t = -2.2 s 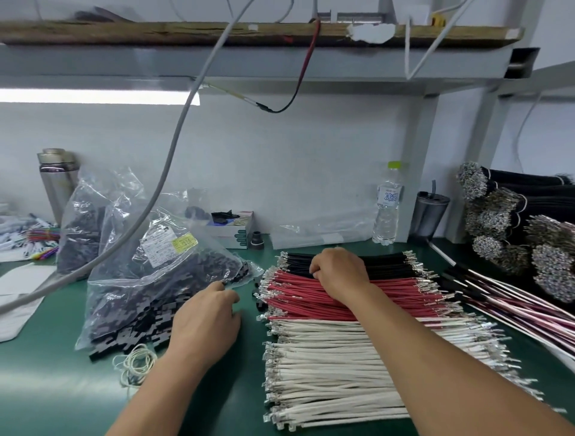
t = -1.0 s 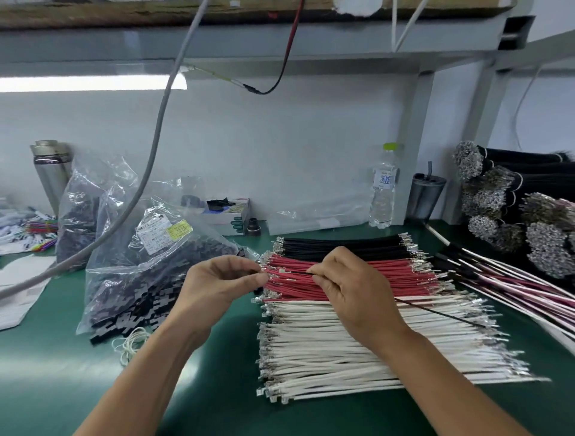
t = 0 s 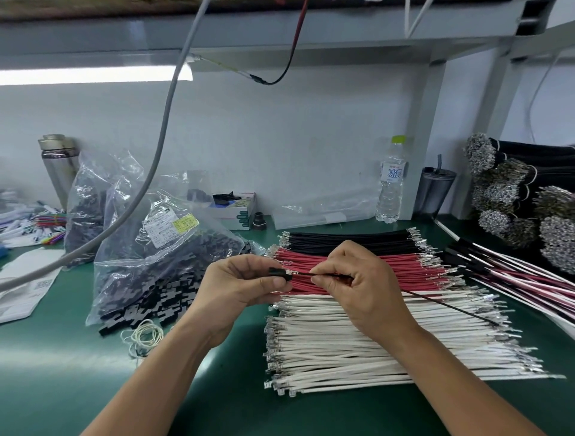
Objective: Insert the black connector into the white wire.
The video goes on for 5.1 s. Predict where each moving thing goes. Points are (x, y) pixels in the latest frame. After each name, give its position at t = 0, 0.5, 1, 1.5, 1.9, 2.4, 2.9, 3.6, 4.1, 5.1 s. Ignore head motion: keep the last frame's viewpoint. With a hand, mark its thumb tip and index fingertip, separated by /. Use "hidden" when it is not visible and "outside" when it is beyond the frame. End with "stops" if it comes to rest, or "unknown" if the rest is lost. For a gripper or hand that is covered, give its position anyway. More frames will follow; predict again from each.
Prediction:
small black connector: (279, 273) (280, 279) (284, 283) (285, 277) (263, 255) (270, 258) (285, 268) (284, 278) (281, 275) (271, 271)
black wire with metal terminals: (402, 290) (402, 286) (396, 296) (392, 292) (358, 242) hidden hidden hidden hidden hidden
red wire with metal terminals: hidden hidden hidden hidden hidden (396, 276) (396, 281) (398, 294) (392, 301) (375, 296)
left hand: (284, 284)/(282, 270) (288, 290)/(287, 275) (293, 293)/(290, 277) (292, 286)/(290, 273) (265, 259)/(260, 253) (266, 259)/(268, 255) (280, 265)/(289, 264) (283, 271)/(288, 276) (286, 284)/(288, 276) (279, 279)/(279, 273)
right hand: (312, 278)/(310, 274) (311, 283)/(309, 279) (304, 285)/(304, 284) (304, 279)/(306, 282) (307, 270)/(303, 265) (315, 269)/(311, 267) (312, 270)/(308, 264) (314, 272)/(309, 276) (302, 274)/(306, 277) (260, 312)/(262, 309)

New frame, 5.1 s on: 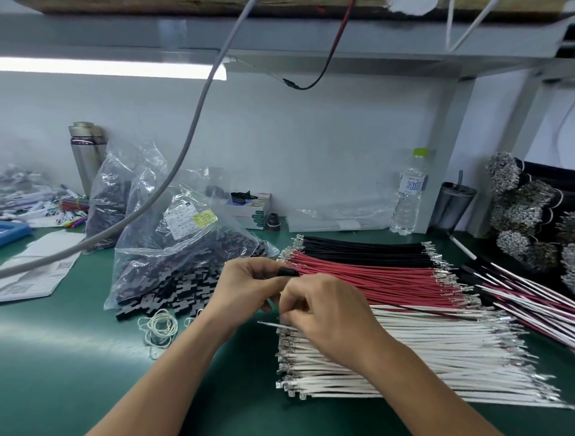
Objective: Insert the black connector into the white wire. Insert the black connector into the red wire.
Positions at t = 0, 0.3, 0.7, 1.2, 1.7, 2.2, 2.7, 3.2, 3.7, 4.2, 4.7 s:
small black connector: (287, 272) (287, 270) (284, 268) (293, 269) (294, 273) (299, 285) (299, 280) (300, 276) (461, 184) hidden hidden
red wire with metal terminals: (391, 307) (392, 306) (400, 309) (413, 313) (413, 310) (408, 314) (421, 317) (423, 313) (552, 226) hidden hidden
white wire with metal terminals: (382, 337) (378, 341) (425, 281) (419, 302) (424, 304) (422, 312) (421, 309) (425, 310) (552, 223) hidden hidden
left hand: (294, 281)/(295, 275) (292, 280)/(293, 272) (293, 278)/(290, 272) (297, 280)/(298, 271) (300, 285)/(303, 274) (309, 296)/(307, 288) (308, 294)/(305, 285) (303, 287)/(304, 280) (250, 259)/(252, 250) (249, 286)/(227, 288) (253, 261)/(256, 256)
right hand: (275, 312)/(278, 309) (270, 316)/(268, 310) (314, 243)/(317, 246) (325, 275)/(324, 277) (324, 275)/(325, 275) (322, 287)/(321, 288) (325, 290)/(328, 291) (328, 274)/(333, 280) (566, 231)/(551, 232) (510, 275)/(502, 270) (329, 250)/(323, 242)

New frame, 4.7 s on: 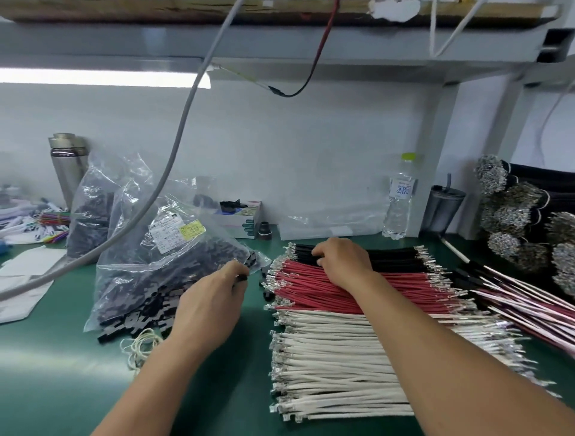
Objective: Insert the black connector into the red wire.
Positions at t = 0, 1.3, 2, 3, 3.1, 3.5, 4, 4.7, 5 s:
small black connector: (241, 277) (270, 277) (278, 286) (285, 293) (290, 287) (265, 266) (258, 261) (274, 274) (275, 275)
black wire with metal terminals: hidden (414, 275) (409, 306) (403, 313) (408, 309) (353, 243) (342, 238) (357, 263) (364, 264)
left hand: (243, 274)/(245, 268) (277, 287)/(275, 267) (288, 299)/(287, 279) (294, 302)/(294, 286) (296, 294)/(296, 282) (266, 273)/(265, 267) (257, 266)/(260, 262) (271, 269)/(279, 271) (273, 269)/(281, 271)
right hand: (320, 258)/(315, 250) (333, 255)/(328, 254) (320, 286)/(310, 280) (308, 289)/(309, 292) (315, 280)/(318, 279) (298, 275)/(296, 273) (310, 259)/(308, 261) (314, 292)/(311, 290) (311, 294)/(309, 291)

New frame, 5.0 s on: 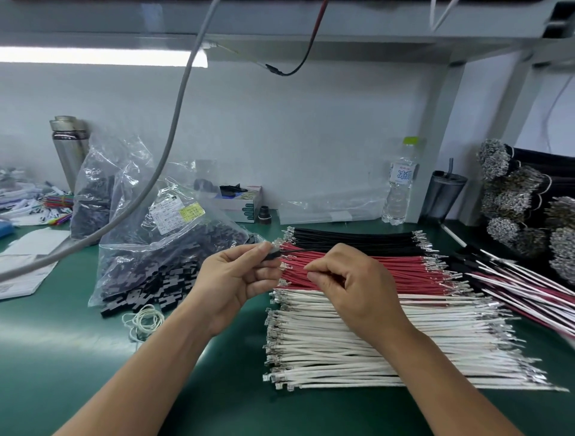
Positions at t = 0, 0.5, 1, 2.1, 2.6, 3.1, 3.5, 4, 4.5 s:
small black connector: (272, 254) (275, 259) (277, 260) (280, 270) (283, 273) (276, 262) (274, 261) (276, 262) (279, 266)
black wire with metal terminals: (359, 245) (332, 252) hidden hidden hidden hidden hidden hidden hidden
red wire with metal terminals: (400, 298) (405, 299) (407, 301) (407, 295) (397, 303) (394, 301) (372, 294) (387, 298) (404, 302)
white wire with metal terminals: hidden hidden hidden hidden hidden hidden (389, 310) (418, 283) (405, 302)
left hand: (270, 248)/(278, 250) (274, 251)/(283, 256) (272, 251)/(284, 258) (278, 255)/(286, 266) (293, 282)/(291, 273) (288, 267)/(285, 264) (286, 267)/(284, 265) (284, 274)/(285, 262) (287, 278)/(289, 265)
right hand: (307, 273)/(305, 270) (312, 270)/(312, 267) (315, 265)/(314, 263) (316, 269)/(316, 271) (308, 274)/(309, 278) (301, 313)/(308, 300) (302, 313)/(306, 319) (331, 246)/(330, 252) (314, 269)/(314, 271)

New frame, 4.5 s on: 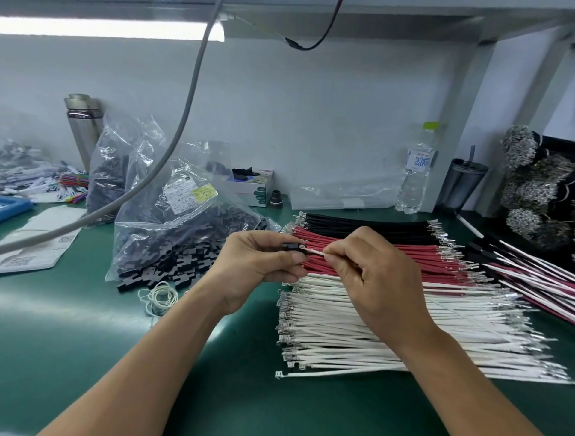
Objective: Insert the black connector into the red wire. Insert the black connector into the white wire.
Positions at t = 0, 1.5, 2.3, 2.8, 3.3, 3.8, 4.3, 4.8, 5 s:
small black connector: (293, 247) (296, 260) (278, 223) hidden hidden hidden hidden hidden hidden
small black connector: hidden hidden hidden hidden hidden (243, 249) (257, 238) (292, 241) (291, 245)
red wire with metal terminals: (420, 288) (405, 289) (382, 252) hidden hidden hidden hidden hidden hidden
white wire with metal terminals: (422, 288) (409, 287) (382, 249) hidden hidden hidden hidden hidden hidden
black wire with metal terminals: hidden hidden hidden hidden hidden hidden (425, 182) (421, 258) (429, 257)
left hand: (301, 260)/(303, 247) (309, 272)/(309, 259) (288, 230)/(288, 218) unknown
right hand: (330, 251)/(328, 254) (321, 259)/(320, 262) (358, 243)/(356, 234) unknown

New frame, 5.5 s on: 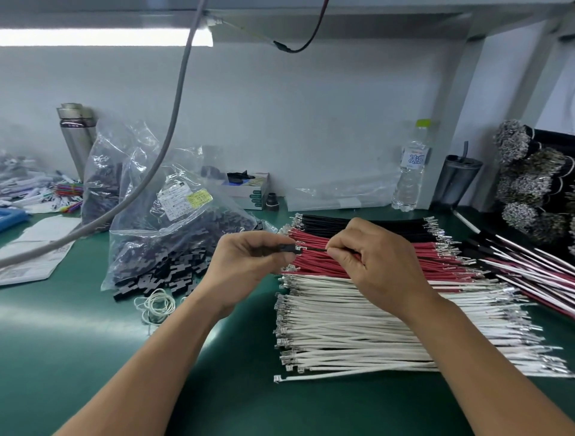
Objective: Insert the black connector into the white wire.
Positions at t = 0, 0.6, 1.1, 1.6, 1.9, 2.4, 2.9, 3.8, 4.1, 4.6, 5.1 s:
small black connector: (287, 248) (295, 259) (296, 257) (276, 236) (270, 231) (278, 243) (279, 247) stops
black wire with metal terminals: (419, 269) (416, 280) (409, 281) (350, 195) (350, 216) (343, 230) (330, 235) (330, 237) (330, 237) hidden hidden
red wire with metal terminals: hidden hidden hidden hidden (396, 258) (412, 275) (414, 281) (417, 277) (416, 273) (426, 255) (412, 274)
left hand: (294, 258)/(295, 241) (296, 268)/(298, 254) (300, 264)/(300, 252) (275, 241)/(276, 236) (269, 235)/(271, 231) (276, 240)/(285, 235) (278, 245)/(288, 240) (277, 245)/(289, 242) (276, 245)/(289, 242) (281, 248)/(290, 246) (282, 246)/(294, 246)
right hand: (330, 247)/(330, 254) (322, 251)/(317, 252) (313, 253)/(315, 256) (311, 252)/(307, 243) (319, 245)/(314, 244) (318, 252)/(316, 248) (320, 245)/(321, 247) (321, 247)/(320, 243) (321, 245)/(320, 240) (321, 247)/(322, 247) (314, 248)/(314, 248)

